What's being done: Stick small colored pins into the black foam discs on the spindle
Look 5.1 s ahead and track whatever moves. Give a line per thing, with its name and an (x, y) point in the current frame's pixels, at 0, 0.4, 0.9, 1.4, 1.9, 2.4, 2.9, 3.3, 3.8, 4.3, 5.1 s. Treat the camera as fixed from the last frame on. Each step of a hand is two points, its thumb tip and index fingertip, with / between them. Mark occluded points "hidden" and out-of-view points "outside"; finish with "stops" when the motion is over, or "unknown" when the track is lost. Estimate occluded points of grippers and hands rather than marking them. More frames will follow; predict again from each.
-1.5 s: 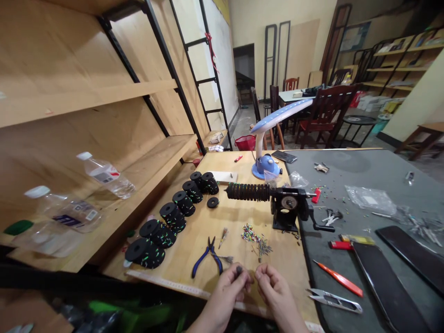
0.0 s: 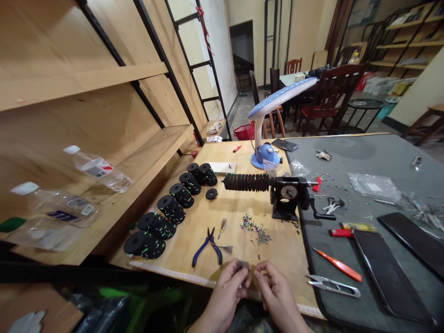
bunch of thin gray pins: (242, 265) (243, 267) (245, 269) (248, 270) (247, 271) (248, 272) (247, 272) (239, 267) (231, 246) (242, 261) (241, 265)
left hand: (251, 268)/(249, 272) (251, 269)/(250, 273) (254, 270)/(251, 277) (257, 272)/(254, 278) (256, 272)/(251, 280) (258, 276)/(251, 278) (258, 276)/(254, 280) (251, 267)/(249, 268) (240, 246)/(237, 256) (249, 262)/(243, 272) (250, 268)/(243, 273)
right hand: (253, 270)/(253, 278) (253, 272)/(252, 279) (254, 270)/(253, 277) (255, 270)/(254, 276) (259, 264)/(258, 269) (259, 263)/(258, 271) (259, 264)/(258, 271) (252, 273)/(254, 281) (261, 279)/(264, 286) (257, 269)/(258, 279) (256, 279)/(253, 283)

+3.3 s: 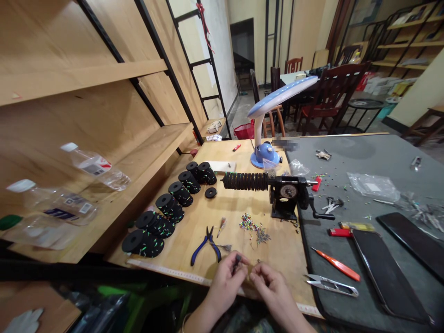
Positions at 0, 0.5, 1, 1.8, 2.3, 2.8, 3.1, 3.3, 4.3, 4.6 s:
bunch of thin gray pins: (238, 265) (230, 245) (241, 260) (240, 264) (241, 264) (242, 266) (245, 267) (244, 269) (249, 270) (246, 269)
left hand: (249, 266)/(248, 267) (238, 245)/(235, 255) (248, 261)/(242, 271) (248, 267)/(241, 271) (250, 267)/(241, 273) (251, 269)/(243, 275) (253, 271)/(247, 277) (254, 271)/(247, 277) stops
right hand: (251, 272)/(253, 280) (260, 278)/(262, 284) (256, 268)/(257, 278) (254, 278)/(252, 282) (254, 277)/(252, 281) (254, 276)/(251, 280) (255, 273)/(252, 268) (254, 272)/(250, 260) (255, 267)/(252, 269) (259, 261)/(259, 270)

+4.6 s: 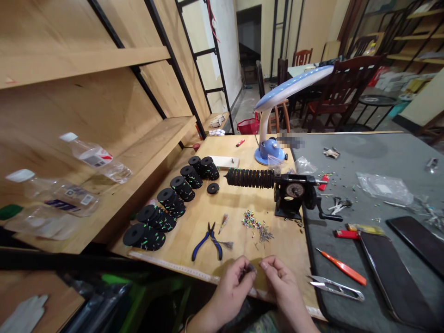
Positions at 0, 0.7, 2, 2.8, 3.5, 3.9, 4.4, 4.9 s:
bunch of thin gray pins: (248, 268) (245, 260) (243, 258) (233, 252) (245, 266) (236, 258) (222, 248) (225, 254)
fan-shaped bundle of gray pins: (228, 244) (228, 244) (228, 244) (228, 244) (228, 244) (228, 244) (229, 245) (237, 248)
left hand: (255, 272)/(252, 277) (252, 263)/(248, 270) (253, 258)/(253, 260) (243, 251)/(246, 252) (259, 263)/(258, 272) (247, 254)/(246, 262) (224, 246)/(231, 243) (240, 255)/(232, 258)
right hand: (263, 261)/(262, 269) (263, 262)/(263, 269) (253, 273)/(258, 283) (264, 269)/(266, 278) (260, 268)/(255, 259) (253, 268)/(258, 279) (261, 262)/(262, 270) (260, 265)/(261, 273)

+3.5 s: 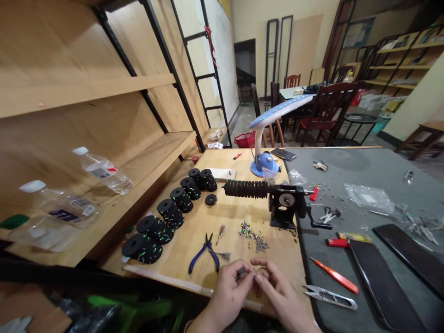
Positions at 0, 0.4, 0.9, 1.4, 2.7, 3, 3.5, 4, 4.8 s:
bunch of thin gray pins: (241, 275) (233, 267) (219, 259) (222, 263) (240, 274) stops
left hand: (255, 271)/(254, 280) (244, 262)/(243, 271) (222, 257)/(228, 253) (237, 265)/(229, 267) (254, 275)/(246, 285) (249, 274)/(243, 283) (249, 275)/(243, 282) (251, 276)/(244, 287) (252, 277)/(246, 287)
right hand: (256, 274)/(251, 267) (249, 277)/(255, 289) (257, 271)/(259, 281) (256, 273)/(257, 284) (254, 277)/(254, 289) (251, 279)/(252, 294) (248, 279)/(251, 294) (252, 276)/(253, 291) (255, 274)/(256, 288)

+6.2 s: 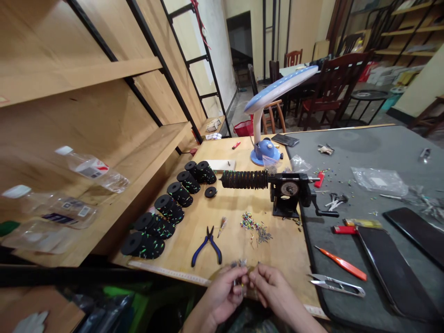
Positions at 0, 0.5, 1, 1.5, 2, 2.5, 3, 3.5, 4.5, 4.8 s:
bunch of thin gray pins: (239, 265) (240, 265) (240, 265) (241, 265) (241, 266) (242, 266) (241, 266) (242, 267) (239, 256) (237, 256)
left hand: (248, 268)/(246, 274) (249, 268)/(246, 275) (250, 268)/(246, 275) (250, 268)/(246, 275) (252, 269)/(247, 278) (255, 270)/(248, 276) (253, 268)/(248, 276) (257, 270)/(257, 266) (251, 257)/(246, 261) (248, 258)/(245, 252)
right hand: (248, 269)/(251, 285) (249, 268)/(252, 285) (249, 267)/(252, 285) (250, 268)/(252, 284) (252, 264)/(254, 282) (256, 260)/(254, 274) (259, 258)/(259, 271) (251, 270)/(259, 288) (252, 263)/(252, 269) (246, 265)/(250, 273)

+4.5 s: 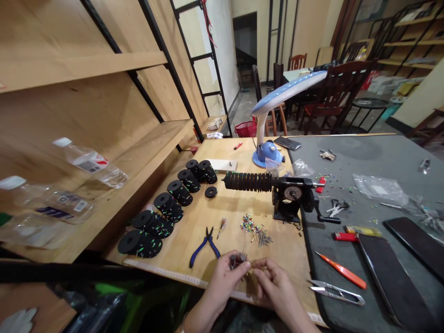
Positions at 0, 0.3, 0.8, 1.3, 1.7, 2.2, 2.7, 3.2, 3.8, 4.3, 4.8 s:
bunch of thin gray pins: (239, 259) (236, 259) (249, 252) (236, 244) (243, 267) (244, 262) (264, 266) (258, 260) (262, 266) (263, 267) (253, 267)
left hand: (251, 260)/(246, 265) (248, 261)/(244, 255) (208, 236)/(204, 227) (248, 246)/(247, 249) (262, 272)/(258, 271) (264, 266)/(257, 266) (263, 266)/(260, 263) (266, 266)/(260, 268) (270, 273)/(261, 277) (271, 272)/(262, 277) (267, 271)/(262, 276)
right hand: (252, 266)/(251, 272) (246, 268)/(249, 276) (248, 264)/(250, 270) (253, 268)/(254, 261) (253, 276)/(256, 254) (259, 276)/(261, 287) (271, 266)/(271, 274) (271, 267)/(272, 274) (267, 267)/(267, 271) (267, 267)/(267, 272) (270, 271)/(269, 280)

